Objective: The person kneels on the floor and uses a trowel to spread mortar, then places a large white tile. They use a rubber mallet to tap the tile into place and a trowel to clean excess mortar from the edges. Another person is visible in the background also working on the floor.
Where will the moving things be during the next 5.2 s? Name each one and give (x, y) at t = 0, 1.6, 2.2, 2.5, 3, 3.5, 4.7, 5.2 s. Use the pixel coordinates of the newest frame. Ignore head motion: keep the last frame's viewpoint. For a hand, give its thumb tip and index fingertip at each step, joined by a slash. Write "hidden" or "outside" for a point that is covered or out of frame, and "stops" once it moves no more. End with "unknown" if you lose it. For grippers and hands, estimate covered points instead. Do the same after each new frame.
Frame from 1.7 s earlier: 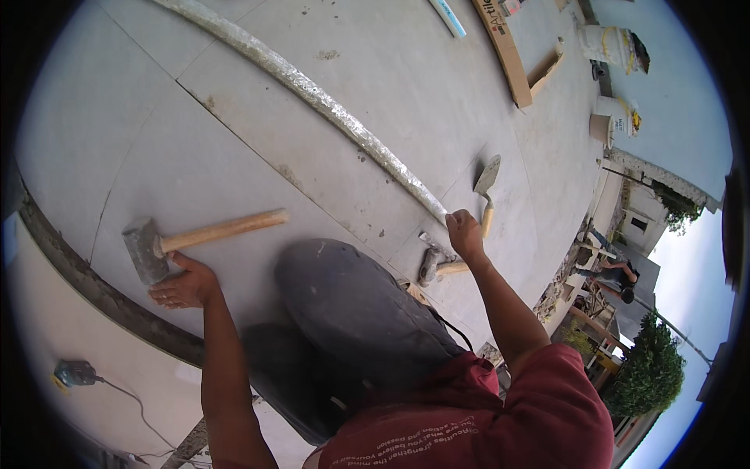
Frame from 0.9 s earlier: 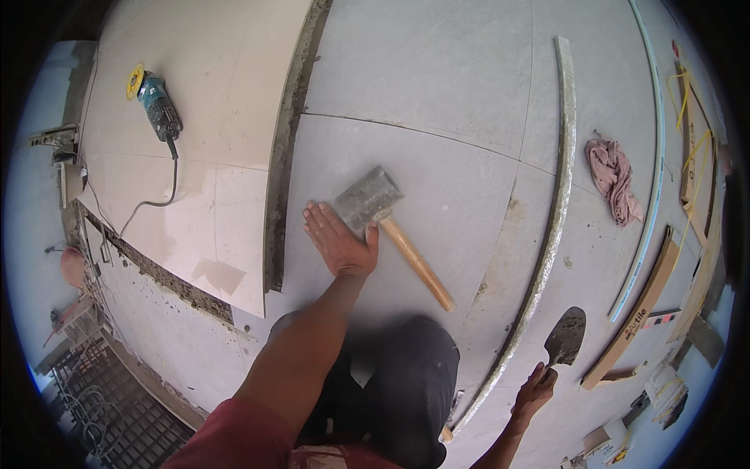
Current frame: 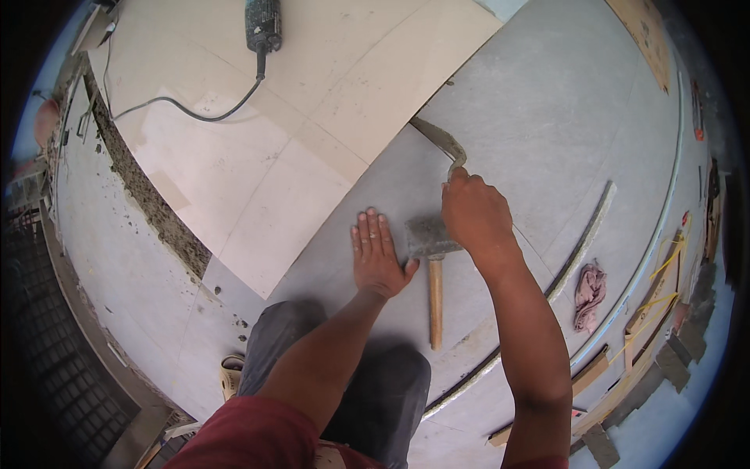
pointed trowel with wooden handle: (451, 152) (486, 381) (422, 396) (273, 332) (242, 287) (242, 287) (235, 290) (234, 297)
right hand: (448, 190)/(461, 190) (480, 369)/(473, 370) (407, 405)/(420, 390) (291, 354)/(303, 331) (257, 307)/(271, 289) (259, 309)/(268, 286) (252, 326)/(259, 299) (255, 324)/(261, 301)

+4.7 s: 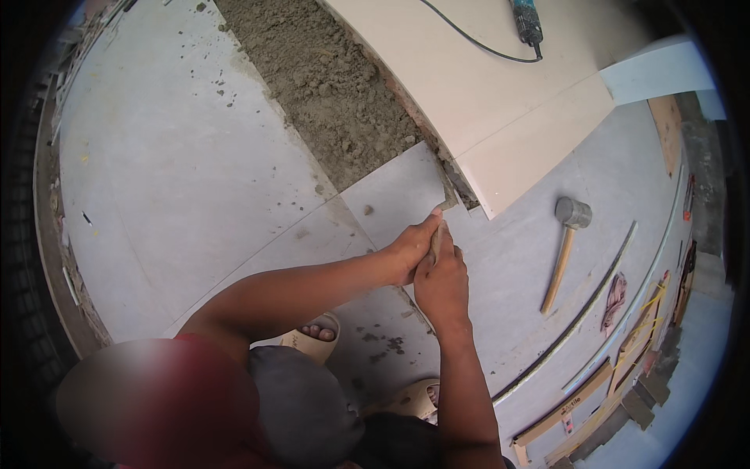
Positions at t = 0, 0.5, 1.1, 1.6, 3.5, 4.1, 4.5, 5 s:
pointed trowel with wooden handle: (446, 204) (456, 206) (433, 249) (318, 223) (441, 199) (456, 205) (453, 199) (454, 175)
left hand: (440, 209)/(452, 242) (452, 209)/(463, 240) (446, 278)/(439, 286) (329, 235)/(324, 243) (359, 193)/(346, 195) (365, 185)/(353, 187) (367, 194)/(356, 195) (362, 193)/(351, 196)
right hand: (431, 258)/(446, 228) (445, 253)/(457, 229) (432, 316)/(444, 291) (450, 423)/(456, 421) (426, 234)/(446, 231) (439, 233)/(461, 237) (438, 233)/(459, 232) (435, 227)/(459, 226)

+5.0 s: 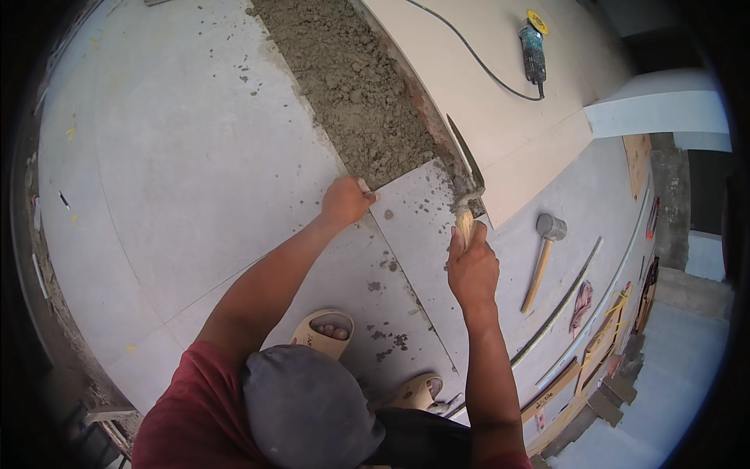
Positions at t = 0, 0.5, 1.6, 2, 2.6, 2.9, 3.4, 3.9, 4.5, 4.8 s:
pointed trowel with wooden handle: (470, 191) (461, 199) (461, 200) (468, 213) (483, 232) (484, 231) (468, 202) (479, 212) (414, 317) (404, 308)
left hand: (376, 199)/(363, 202) (374, 195)/(362, 198) (375, 200)/(362, 202) (371, 198)/(359, 201) (374, 197)/(363, 199) (375, 197)/(364, 199) (382, 203)/(371, 205) (370, 197)/(359, 200) (373, 223)/(355, 232) (374, 225)/(355, 233)
right hand: (452, 234)/(470, 234) (443, 230)/(462, 221) (443, 241)/(464, 217) (459, 252)/(475, 235) (472, 272)/(490, 251) (470, 266)/(487, 250) (459, 230)/(474, 218) (474, 253)/(488, 236) (399, 357)/(416, 328) (391, 340)/(408, 315)

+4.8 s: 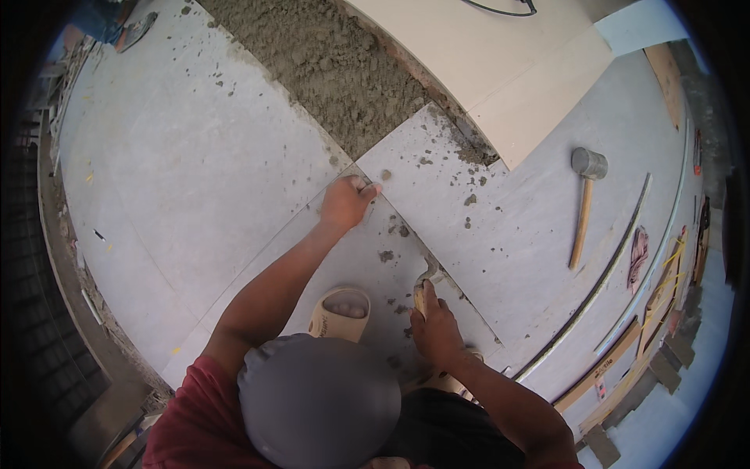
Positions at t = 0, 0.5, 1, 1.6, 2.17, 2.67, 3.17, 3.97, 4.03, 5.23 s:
rubber mallet with wooden handle: (587, 191) (587, 191) (587, 191) (587, 191) (587, 186) (583, 254) (543, 270) (566, 267) (564, 268) (529, 268)
pointed trowel with wooden handle: (427, 276) (426, 264) (415, 277) (396, 259) (360, 217) (371, 224) stops
left hand: (379, 189)/(362, 202) (376, 188)/(357, 203) (363, 181)/(345, 198) (389, 281)/(382, 272) (335, 212)/(314, 211) (459, 265)/(433, 209) (465, 269)/(433, 216) (435, 146)/(410, 117) (446, 165)/(431, 136) (445, 259)/(423, 228)
right hand: (412, 313)/(431, 282) (417, 299)/(427, 273) (508, 306)/(508, 298) (546, 301)/(549, 292) (565, 229)/(578, 221) (552, 289)/(547, 299) (522, 307)/(522, 313) (541, 311)/(532, 321) (540, 311)/(531, 321) (511, 306)/(510, 307)

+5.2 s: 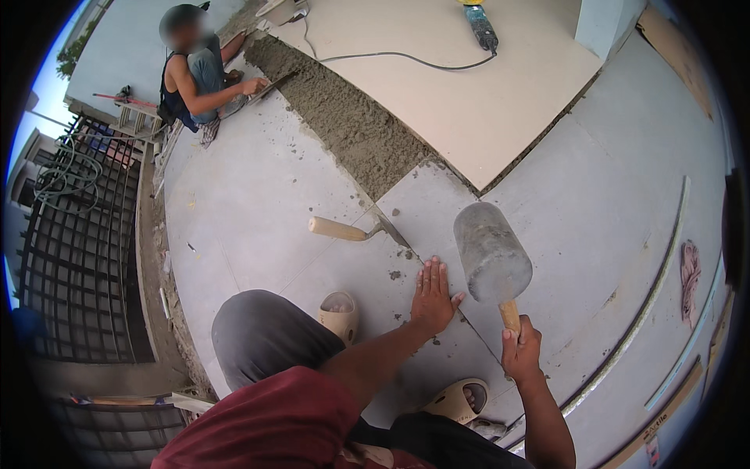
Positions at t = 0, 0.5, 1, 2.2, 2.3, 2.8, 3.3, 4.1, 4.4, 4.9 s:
rubber mallet with wooden handle: (498, 270) (582, 237) (554, 284) (640, 205) (652, 262) (644, 358) (561, 349) (673, 253) (634, 198) (598, 268)
left hand: (459, 291)/(439, 263) (477, 289)/(448, 251) (477, 291)/(449, 250) (509, 301)/(502, 248) (510, 302)/(505, 250) (473, 279)/(460, 247) (477, 288)/(464, 255) (511, 292)/(500, 244) unknown
right hand: (502, 324)/(509, 330) (557, 321)/(548, 331) (531, 331)/(533, 339) (603, 278)/(590, 297) (598, 316)/(582, 327) (574, 381)/(560, 388) (537, 372)/(534, 377) (612, 298)/(594, 311) (603, 283)/(588, 303) (555, 328)/(549, 339)

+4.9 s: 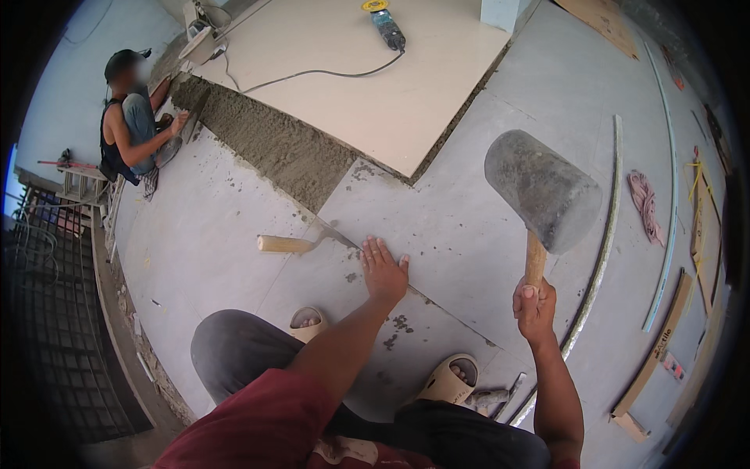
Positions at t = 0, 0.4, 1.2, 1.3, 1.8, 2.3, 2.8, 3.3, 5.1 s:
rubber mallet with wooden handle: (539, 213) (475, 262) (488, 264) (456, 279) (454, 267) (484, 269) (600, 212) (627, 202) (594, 230)
right hand: (519, 282)/(518, 296) (479, 306)/(489, 310) (482, 308)/(492, 312) (474, 310)/(488, 314) (484, 315)/(495, 326) (503, 330)/(505, 346) (566, 297)/(550, 314) (577, 254)/(561, 269) (561, 270)/(553, 284)

